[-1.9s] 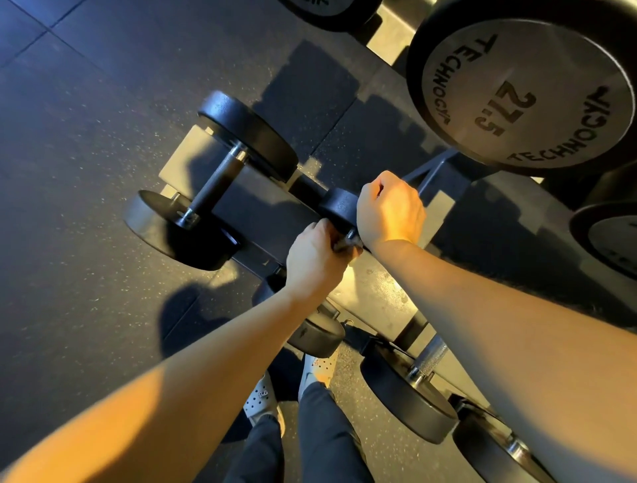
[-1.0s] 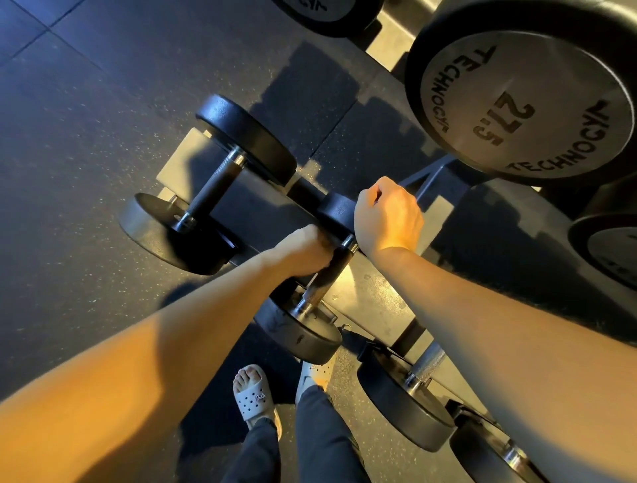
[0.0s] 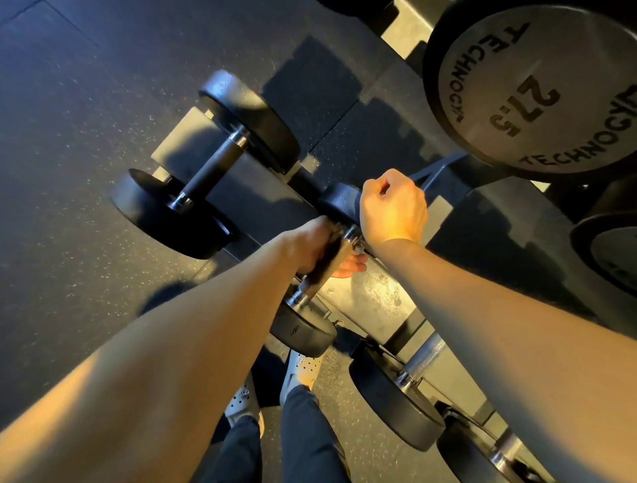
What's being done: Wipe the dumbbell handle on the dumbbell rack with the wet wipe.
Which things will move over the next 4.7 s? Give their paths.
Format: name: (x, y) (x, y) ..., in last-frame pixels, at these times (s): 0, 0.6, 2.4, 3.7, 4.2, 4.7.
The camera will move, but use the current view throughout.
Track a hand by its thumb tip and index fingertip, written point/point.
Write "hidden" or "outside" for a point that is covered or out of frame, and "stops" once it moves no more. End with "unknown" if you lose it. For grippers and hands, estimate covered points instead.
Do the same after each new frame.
crumpled wet wipe: (335, 242) (318, 245) hidden (194, 207) (192, 204) (200, 199)
left hand: (342, 216)/(355, 245) (323, 244)/(320, 246) (101, 164)/(132, 171) (128, 172)/(143, 171) (123, 180)/(146, 196) (150, 167)/(161, 183)
right hand: (376, 178)/(370, 191) (377, 180)/(368, 193) (182, 183)/(187, 184) (196, 217)/(194, 208) (194, 211)/(198, 201) (196, 203)/(199, 202)

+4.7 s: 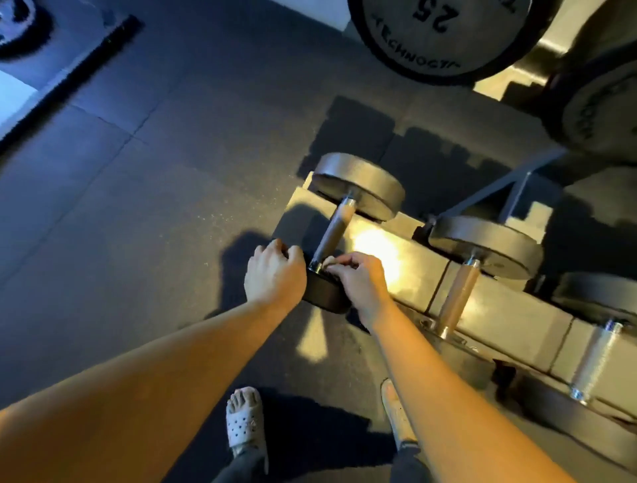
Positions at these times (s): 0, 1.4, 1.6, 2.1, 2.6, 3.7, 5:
crumpled wet wipe: (328, 263) (335, 235) (318, 261) (321, 250) (321, 257) (315, 262) (330, 225)
left hand: (291, 246)/(294, 257) (291, 233)/(298, 255) (289, 234)/(298, 255) (291, 234)/(298, 254) (293, 235)/(303, 249) (313, 259)/(311, 264) (333, 225)/(330, 233)
right hand: (327, 267)/(328, 265) (338, 229)/(343, 228) (317, 263)/(321, 261) (326, 247)/(332, 247) (332, 243)/(336, 246) (358, 256)/(342, 264) (356, 257)/(340, 264)

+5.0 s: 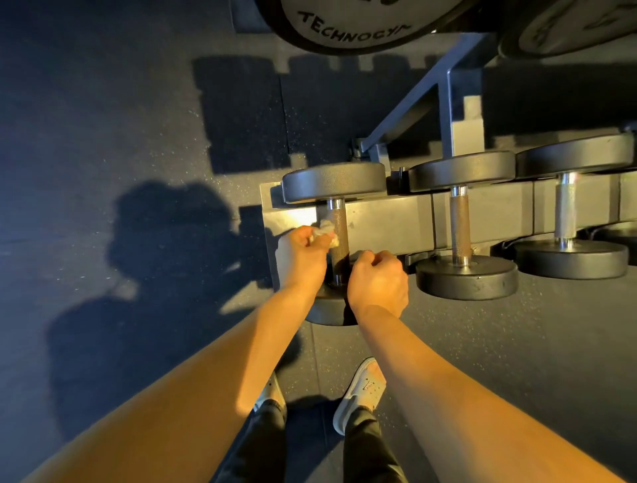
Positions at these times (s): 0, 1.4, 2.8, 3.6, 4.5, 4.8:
crumpled wet wipe: (326, 234) (336, 217) (347, 229) (333, 217) (334, 234) (334, 240)
left hand: (330, 233)/(331, 241) (331, 218)/(347, 218) (356, 245)/(347, 225) (311, 147)/(318, 164) stops
right hand: (373, 251)/(362, 265) (365, 253)/(359, 267) (343, 226)/(340, 237) (323, 217)/(316, 227) (336, 210)/(316, 214) (333, 235)/(350, 250)

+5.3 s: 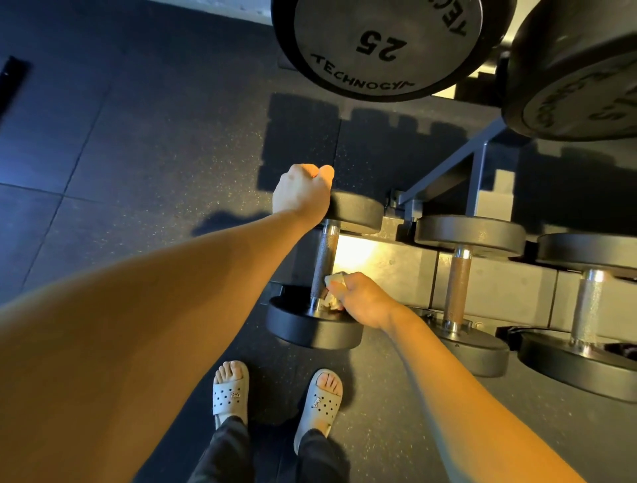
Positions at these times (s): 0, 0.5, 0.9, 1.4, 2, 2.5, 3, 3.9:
crumpled wet wipe: (335, 293) (340, 272) (411, 125) hidden hidden outside outside outside
left hand: (319, 171)/(317, 189) (314, 223)/(319, 205) (441, 215)/(471, 53) unknown
right hand: (327, 277)/(332, 293) (335, 270)/(333, 287) (354, 107)/(299, 185) unknown

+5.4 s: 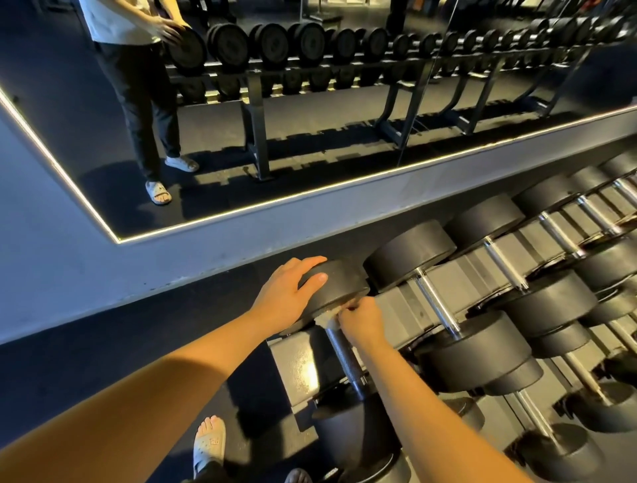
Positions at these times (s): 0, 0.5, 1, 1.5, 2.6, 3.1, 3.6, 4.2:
crumpled wet wipe: (336, 318) (328, 317) (338, 315) (316, 330) (360, 354) hidden hidden hidden
left hand: (320, 274)/(323, 256) (321, 273)/(322, 255) (340, 318)/(344, 309) (323, 324)/(320, 328) (360, 349)/(357, 356) (368, 370)/(364, 379) (374, 369)/(367, 375) (338, 375)/(343, 378)
right hand: (347, 314)/(340, 317) (337, 318)/(339, 320) (347, 321)/(344, 323) (358, 329)/(352, 330) (392, 337)/(381, 353) (421, 336)/(400, 346) (419, 335)/(399, 345) (436, 342)/(419, 354)

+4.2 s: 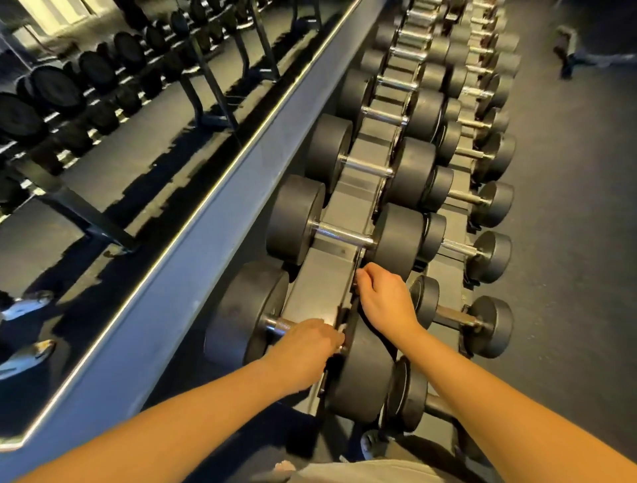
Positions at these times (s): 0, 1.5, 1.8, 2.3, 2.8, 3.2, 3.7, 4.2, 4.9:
left hand: (319, 358)/(324, 356) (310, 215)/(329, 196) (318, 171)/(320, 168) (311, 178)/(317, 177) stops
right hand: (361, 268)/(358, 287) (331, 219)/(332, 217) (329, 214)/(331, 216) (321, 215)/(320, 220) (326, 236)/(320, 234) (315, 219)/(314, 220) (334, 227)/(339, 223) (364, 236)/(361, 226) (361, 262)/(365, 259)

